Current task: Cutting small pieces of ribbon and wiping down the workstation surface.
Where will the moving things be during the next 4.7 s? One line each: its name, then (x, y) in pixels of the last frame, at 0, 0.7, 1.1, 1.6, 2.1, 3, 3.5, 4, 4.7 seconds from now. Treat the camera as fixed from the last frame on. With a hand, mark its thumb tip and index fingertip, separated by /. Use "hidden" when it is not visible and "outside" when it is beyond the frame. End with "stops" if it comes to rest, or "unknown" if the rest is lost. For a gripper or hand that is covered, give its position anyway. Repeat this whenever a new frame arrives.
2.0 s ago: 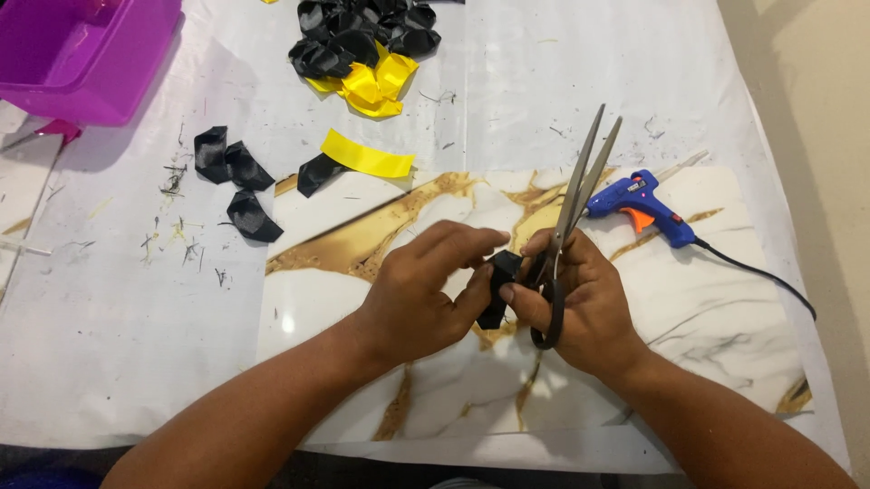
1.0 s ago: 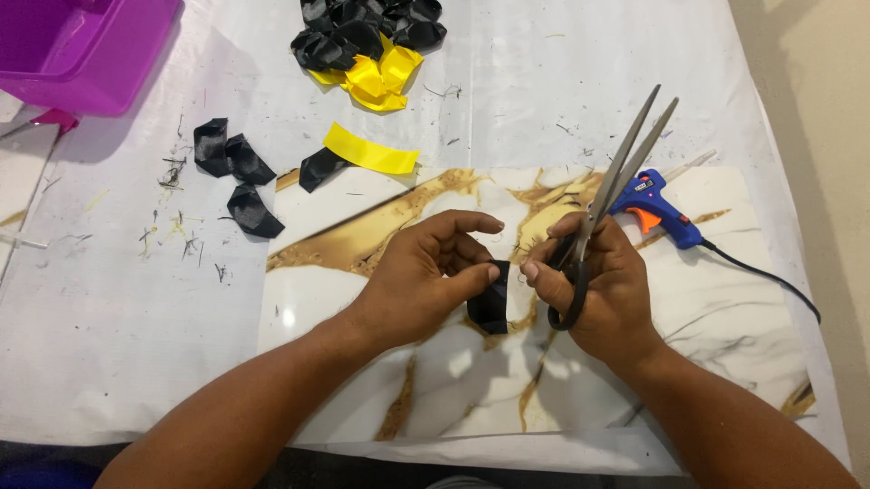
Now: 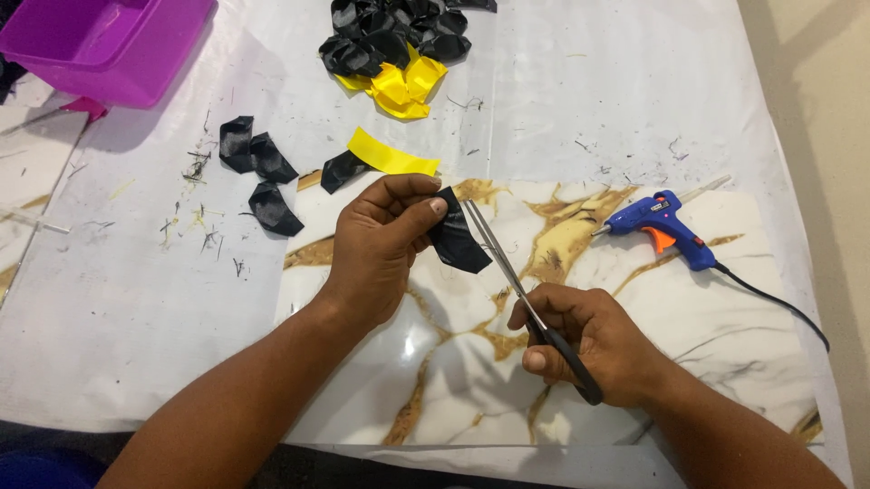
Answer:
black-handled scissors: (522, 295) (521, 291) (520, 288) (519, 287) (520, 283) (600, 248) (542, 267) (527, 273) (525, 275)
folded black ribbon piece: (458, 235) (494, 268) (496, 270) (496, 269) (494, 266) (516, 245) (465, 209) stops
left hand: (441, 206)/(433, 186) (479, 236)/(470, 209) (480, 237)/(470, 209) (480, 238)/(470, 209) (478, 236)/(468, 208) (514, 288)/(513, 274) (481, 239)/(470, 223) (480, 242)/(472, 223) (487, 247)/(480, 227)
right hand: (522, 360)/(517, 332) (507, 345)/(500, 307) (504, 343)/(503, 312) (501, 343)/(503, 313) (499, 340)/(503, 308) (539, 281)/(565, 253) (515, 319)/(540, 268) (509, 320)/(528, 268) (510, 322)/(527, 275)

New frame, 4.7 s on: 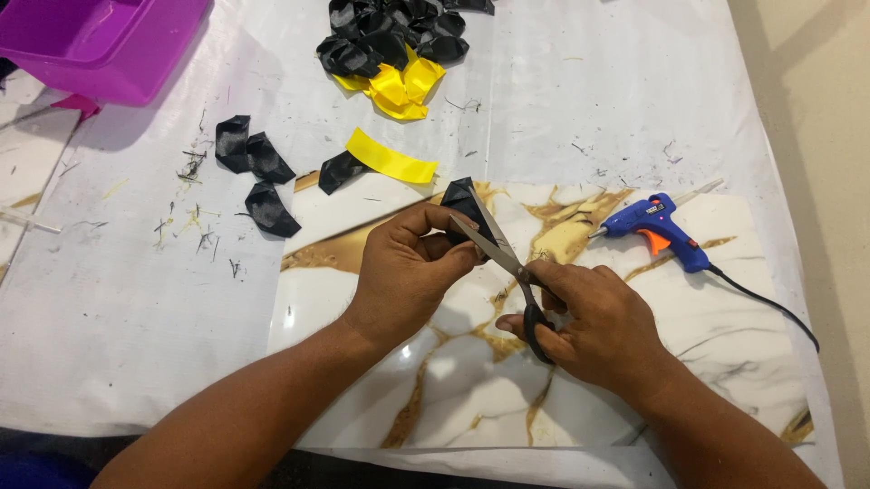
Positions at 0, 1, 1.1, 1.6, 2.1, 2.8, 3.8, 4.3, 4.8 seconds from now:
black-handled scissors: (523, 276) (536, 272) (545, 263) (549, 259) (544, 262) (542, 261) (586, 247) (573, 252) (563, 258)
folded black ribbon piece: (464, 212) (467, 216) (467, 215) (481, 269) (409, 64) stops
folded black ribbon piece: (339, 171) (339, 171) (339, 171) (339, 171) (344, 171) (353, 171) (519, 282) (509, 305) (502, 308)
left hand: (487, 248)/(479, 228) (486, 246)/(473, 228) (483, 244)/(472, 228) (471, 280)/(480, 271) (391, 94)/(385, 56) (329, 174)/(326, 121) (493, 281)/(517, 252) (500, 290)/(516, 248) (503, 287)/(513, 255)
right hand: (508, 323)/(526, 276) (517, 314)/(540, 269) (523, 301)/(545, 264) (524, 291)/(542, 268) (521, 300)/(539, 267) (520, 296)/(539, 270) (531, 285)/(558, 250) (527, 296)/(546, 259) (519, 301)/(539, 264)

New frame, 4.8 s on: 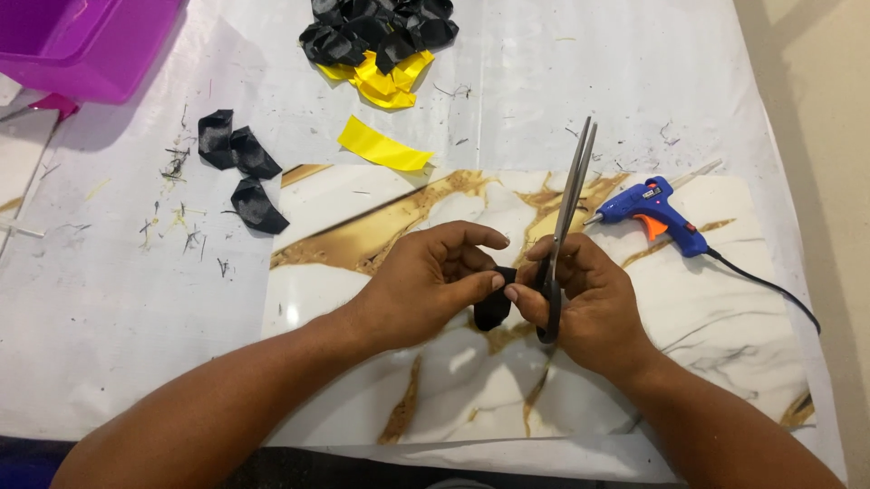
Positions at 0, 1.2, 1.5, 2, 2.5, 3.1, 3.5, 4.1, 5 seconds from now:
black-handled scissors: (556, 247) (511, 263) (510, 261) (511, 263) (538, 253) (511, 265) (511, 262) (511, 263) (517, 259)
folded black ribbon piece: (493, 302) (466, 244) (466, 243) (468, 246) (469, 245) (467, 250) (469, 250) (469, 253) (465, 243)
left hand: (495, 279)/(505, 246) (453, 223)/(447, 186) (456, 222)/(451, 186) (456, 222)/(451, 186) (450, 218)/(445, 187) (453, 223)/(448, 187) (455, 223)/(450, 187) (457, 224)/(451, 187) (451, 217)/(447, 185)
right hand: (512, 293)/(532, 254) (492, 306)/(513, 262) (495, 304)/(513, 261) (497, 301)/(513, 262) (511, 290)/(531, 251) (490, 313)/(512, 267) (493, 307)/(512, 263) stops

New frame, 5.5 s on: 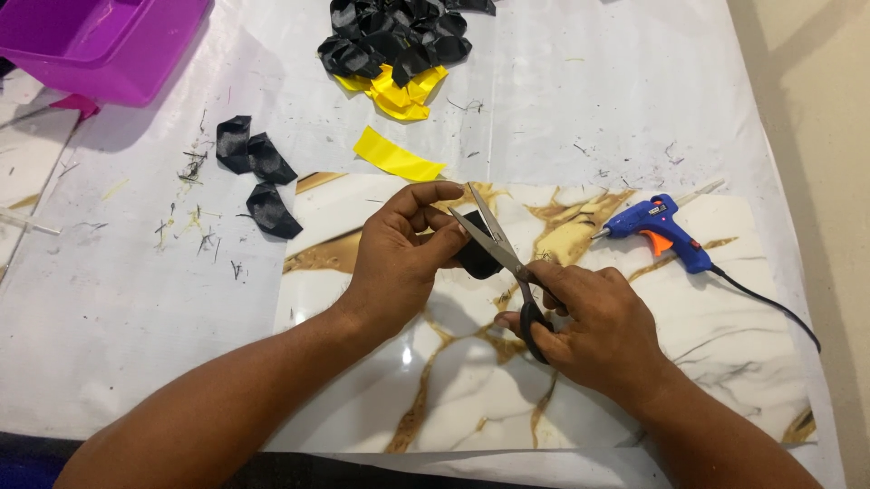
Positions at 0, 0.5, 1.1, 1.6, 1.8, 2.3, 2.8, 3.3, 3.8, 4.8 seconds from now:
black-handled scissors: (523, 274) (524, 274) (532, 269) (554, 263) (569, 255) (550, 259) (526, 270) (548, 261) stops
folded black ribbon piece: (477, 249) (479, 251) (483, 251) (492, 269) (504, 258) (485, 232) (458, 201) (457, 198) (401, 141) (391, 80)
left hand: (462, 227)/(457, 194) (465, 227)/(460, 194) (463, 227)/(458, 196) (480, 243)/(477, 207) (506, 270)/(501, 226) (496, 265)/(495, 239) (474, 235)/(470, 207) (473, 231)/(465, 209) (415, 172)/(415, 153) (303, 79)/(309, 49)
right hand: (505, 317)/(526, 274) (508, 313)/(525, 273) (515, 308)/(536, 270) (513, 300)/(527, 263) (518, 296)/(538, 259) (519, 305)/(534, 265) (511, 313)/(528, 273) (523, 300)/(536, 266) (520, 299)/(533, 266) (520, 309)/(533, 275)

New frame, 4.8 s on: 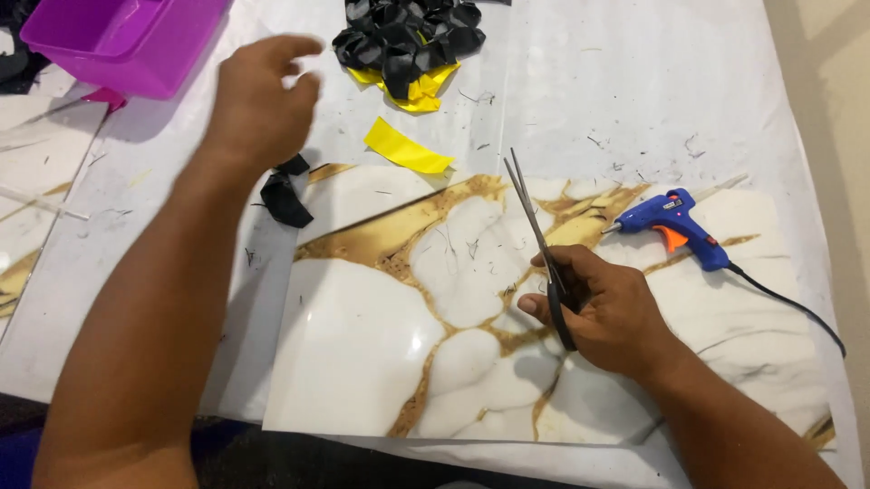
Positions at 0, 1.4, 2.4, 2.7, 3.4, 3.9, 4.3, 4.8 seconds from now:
black-handled scissors: (548, 258) (544, 264) (564, 263) (554, 265) (528, 279) (528, 280) (527, 279) (552, 273)
folded black ribbon piece: hidden (328, 132) (521, 283) (510, 279) (500, 280) (500, 282) (499, 282) (499, 274)
left hand: (315, 74)/(321, 45) (338, 149)/(344, 116) (507, 263)/(505, 242) (498, 252)/(491, 235) (479, 250)/(469, 213) stops
right hand: (524, 304)/(539, 271) (526, 304)/(536, 268) (531, 301)/(540, 262) (521, 308)/(535, 269) (508, 330)/(527, 279) (510, 329)/(527, 282) (514, 326)/(530, 283) (528, 314)/(542, 275)

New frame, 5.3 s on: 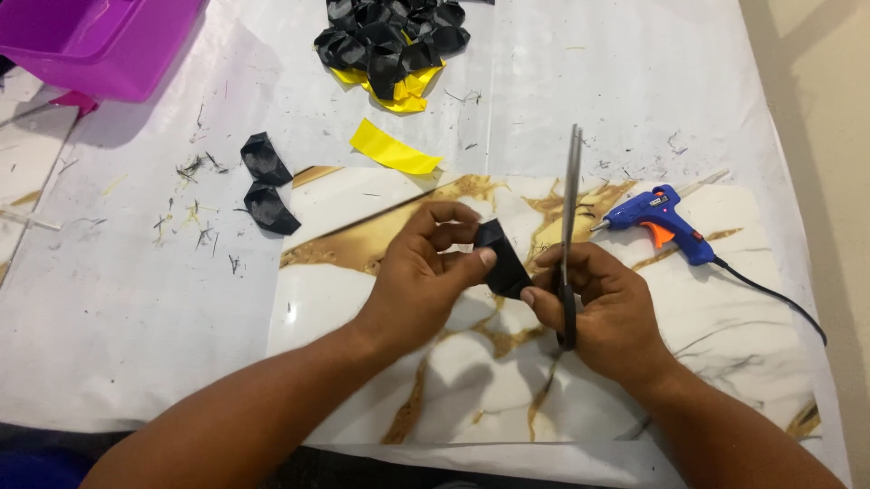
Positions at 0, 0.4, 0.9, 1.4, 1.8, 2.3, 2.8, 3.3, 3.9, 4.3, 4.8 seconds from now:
black-handled scissors: (565, 258) (559, 262) (524, 270) (521, 274) (521, 276) (524, 282) (524, 283) (537, 272) (526, 273) stops
folded black ribbon piece: (502, 259) (491, 235) (451, 201) (452, 205) (454, 207) stops
left hand: (482, 252)/(467, 216) (502, 272)/(498, 250) (472, 234)/(458, 220) (478, 241)/(465, 223) (477, 243)/(466, 227) (478, 246)/(467, 229) (477, 246)/(466, 231) (469, 238)/(458, 223) (477, 242)/(466, 225) stops
right hand: (529, 295)/(543, 257) (523, 304)/(539, 262) (511, 321)/(528, 275) (509, 324)/(524, 275) (511, 324)/(524, 280) (511, 333)/(526, 288) (509, 332)/(524, 289) (522, 314)/(541, 276) (509, 327)/(529, 277) (507, 320)/(526, 272) (505, 318)/(524, 273)

